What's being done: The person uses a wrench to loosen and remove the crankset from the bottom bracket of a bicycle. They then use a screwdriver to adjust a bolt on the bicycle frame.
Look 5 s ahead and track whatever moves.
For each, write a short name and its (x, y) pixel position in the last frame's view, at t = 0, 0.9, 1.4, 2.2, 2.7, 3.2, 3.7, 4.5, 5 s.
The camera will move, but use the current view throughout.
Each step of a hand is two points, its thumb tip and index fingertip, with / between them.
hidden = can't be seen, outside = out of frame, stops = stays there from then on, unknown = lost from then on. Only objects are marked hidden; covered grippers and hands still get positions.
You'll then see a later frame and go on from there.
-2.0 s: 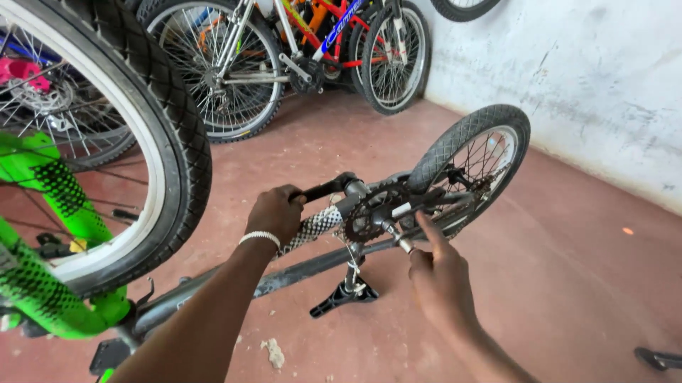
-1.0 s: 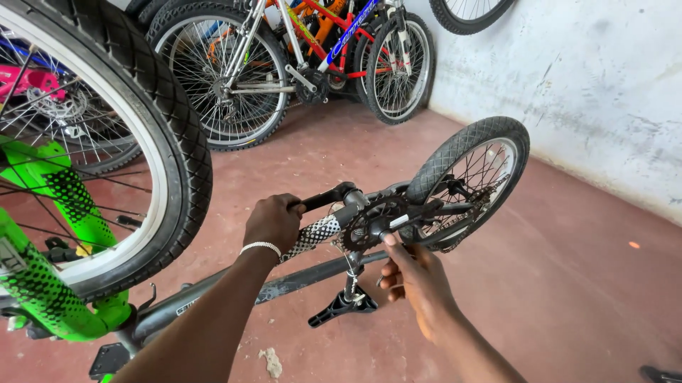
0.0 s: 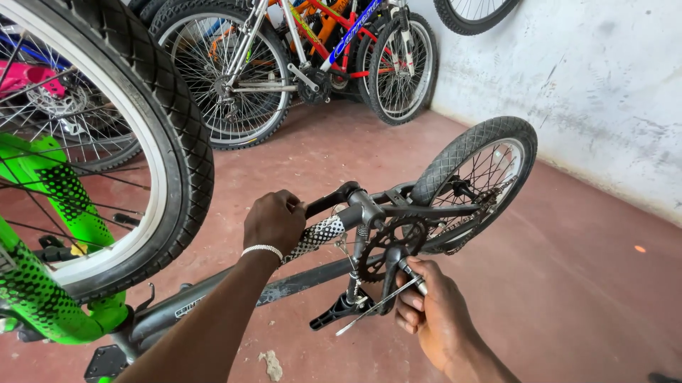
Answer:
black crankset with chainring: (391, 255) (363, 299) (358, 303) (356, 308) (359, 304) (360, 309) (361, 307) (426, 370) outside
crank puller wrench with black handle: (407, 284) (389, 320) (383, 308) (378, 310) (385, 305) (385, 309) (387, 304) (469, 380) outside
left hand: (303, 205)/(299, 207) (362, 306)/(368, 330) (359, 311)/(368, 321) (351, 317)/(355, 344) (359, 318)/(373, 347) (363, 329)/(373, 362) (366, 323)/(380, 339) (406, 323)/(394, 343) outside
right hand: (411, 257)/(401, 283) (381, 303)/(380, 307) (372, 322)/(366, 336) (378, 332)/(373, 330) (396, 314)/(387, 358) (403, 318)/(394, 363) (394, 341)/(392, 310) outside outside

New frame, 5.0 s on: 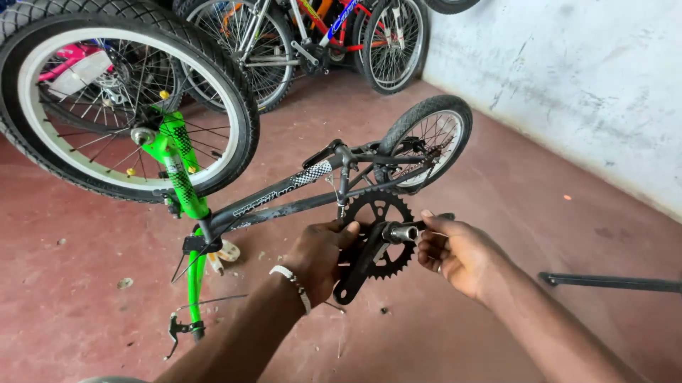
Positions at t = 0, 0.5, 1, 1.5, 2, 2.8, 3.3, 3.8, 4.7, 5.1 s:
black crankset with chainring: (375, 236) (373, 220) (374, 217) (385, 200) (388, 224) (379, 230) (382, 236) (373, 234) (374, 226) (366, 224)
crank puller wrench with black handle: (410, 230) (403, 209) (396, 202) (396, 181) (377, 203) (408, 218) (394, 222) (398, 226) (391, 223) (389, 211)
left hand: (372, 223)/(361, 229) (364, 200)/(362, 208) (372, 216)/(371, 211) (378, 196)/(376, 193) (368, 195)/(371, 203) (388, 198)/(379, 203) (371, 202)/(365, 215) (372, 201)/(365, 214) (373, 189)/(361, 203) (379, 191)/(360, 202)
right hand: (422, 215)/(426, 229) (403, 208)/(409, 218) (393, 203)/(392, 201) (396, 167)/(393, 173) (397, 194)/(373, 190) (406, 229)/(407, 219) (384, 199)/(378, 195) (394, 238)/(402, 240) (375, 205)/(389, 195) (385, 205)/(385, 208)

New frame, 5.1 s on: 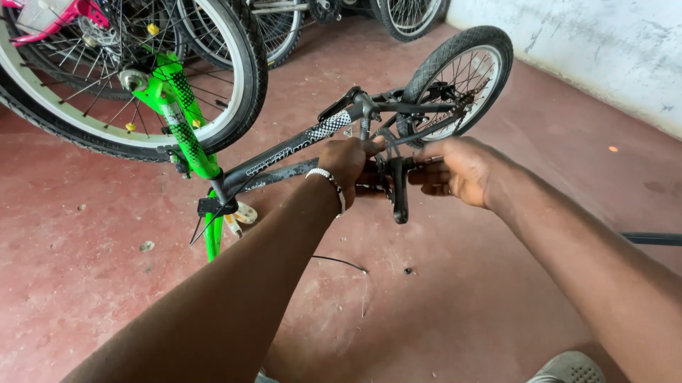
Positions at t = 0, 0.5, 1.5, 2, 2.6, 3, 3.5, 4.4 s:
black crankset with chainring: (394, 179) (400, 174) (367, 185) (384, 184) (384, 196) (409, 175) (427, 188) (439, 257)
crank puller wrench with black handle: (418, 164) (416, 163) (390, 167) (418, 195) (437, 191) (457, 174) (476, 175) (464, 239)
left hand: (411, 137)/(386, 153) (387, 129)/(385, 141) (348, 133)/(353, 141) (360, 134)/(368, 139) (359, 159)/(371, 161) (378, 161)/(389, 162) (392, 185)/(404, 183) (409, 275)/(414, 264)
right hand: (415, 157)/(414, 160) (408, 138)/(406, 125) (394, 173)/(389, 162) (408, 187)/(407, 192) (419, 186)/(444, 196) (437, 175)/(443, 174) (453, 179)/(459, 176) (446, 244)/(451, 244)

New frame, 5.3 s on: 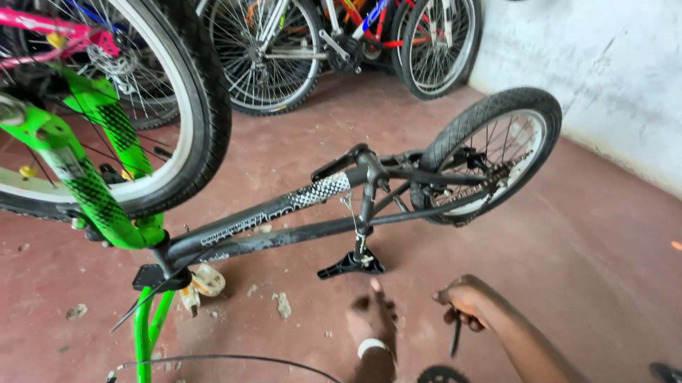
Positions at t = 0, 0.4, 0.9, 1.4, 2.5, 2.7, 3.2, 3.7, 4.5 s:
gray BMX bicycle with green fork: (318, 191) (318, 191) (315, 190) (317, 193) (319, 168) (329, 173) (320, 210) (347, 130) (418, 162)
crank puller wrench with black handle: (456, 324) (498, 174) (433, 169) (425, 177) (459, 108) (483, 141) (538, 219) (511, 201) (464, 172)
left hand: (373, 279)/(391, 302) (265, 184)/(277, 212) (280, 191)/(284, 202) (282, 193)/(284, 205) (292, 150)/(313, 193) (312, 169)/(320, 179) (310, 197)/(310, 203) (354, 94)/(340, 118) (406, 199)/(399, 195)
right hand: (434, 297)/(437, 301) (487, 171)/(490, 163) (429, 172)/(418, 167) (416, 184)/(423, 170) (437, 108)/(449, 111) (474, 112)/(456, 84) (518, 220)/(498, 199) (517, 170)/(534, 180) (459, 137)/(455, 160)

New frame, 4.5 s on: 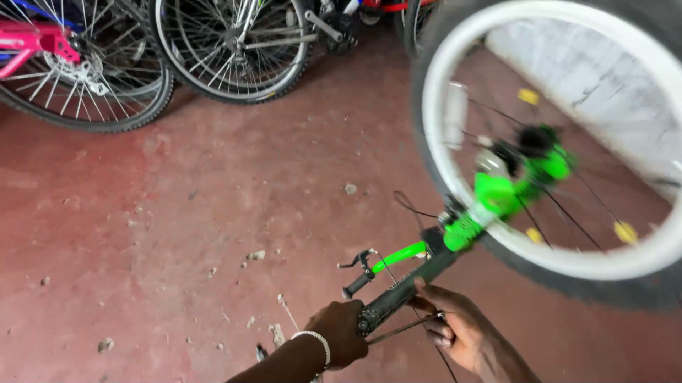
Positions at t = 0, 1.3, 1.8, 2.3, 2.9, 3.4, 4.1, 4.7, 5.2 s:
gray BMX bicycle with green fork: (375, 312) (345, 315) (341, 316) (339, 288) (329, 317) (330, 301) (346, 299) (360, 348) (365, 333)
crank puller wrench with black handle: (418, 322) (401, 331) (411, 357) hidden hidden hidden hidden hidden outside
left hand: (361, 347)/(360, 327) (287, 313)/(288, 283) (268, 328)/(240, 310) (253, 322)/(230, 309) (238, 312)/(229, 296) (242, 300)/(230, 286) (260, 315)/(242, 299) (263, 338)/(264, 335) (329, 366)/(324, 357)
right hand: (418, 282)/(415, 295) (421, 308)/(415, 314) (421, 320)/(416, 331) (526, 339)/(531, 331) (505, 347)/(540, 362) (496, 319)/(533, 335) (488, 296)/(514, 298) (507, 339)/(522, 343) outside

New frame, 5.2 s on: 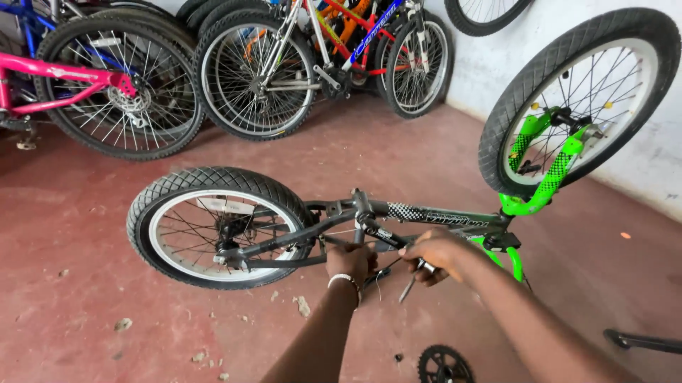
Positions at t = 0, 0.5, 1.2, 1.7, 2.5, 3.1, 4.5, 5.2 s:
crank puller wrench with black handle: (417, 273) (381, 229) (378, 226) (378, 226) (406, 251) (390, 242) (382, 234) (376, 230)
left hand: (378, 247)/(371, 249) (364, 232)/(369, 243) (372, 229)/(373, 239) (367, 226)/(373, 241) (372, 232)/(380, 236) (375, 223)/(385, 234) (369, 225)/(371, 238) (368, 226)/(373, 237)
right hand: (401, 254)/(407, 262) (377, 237)/(379, 235) (382, 241)/(383, 237) (383, 236)/(385, 242) (396, 261)/(393, 247) (403, 253)/(381, 221) (382, 242)/(369, 229) (379, 233)/(372, 222)

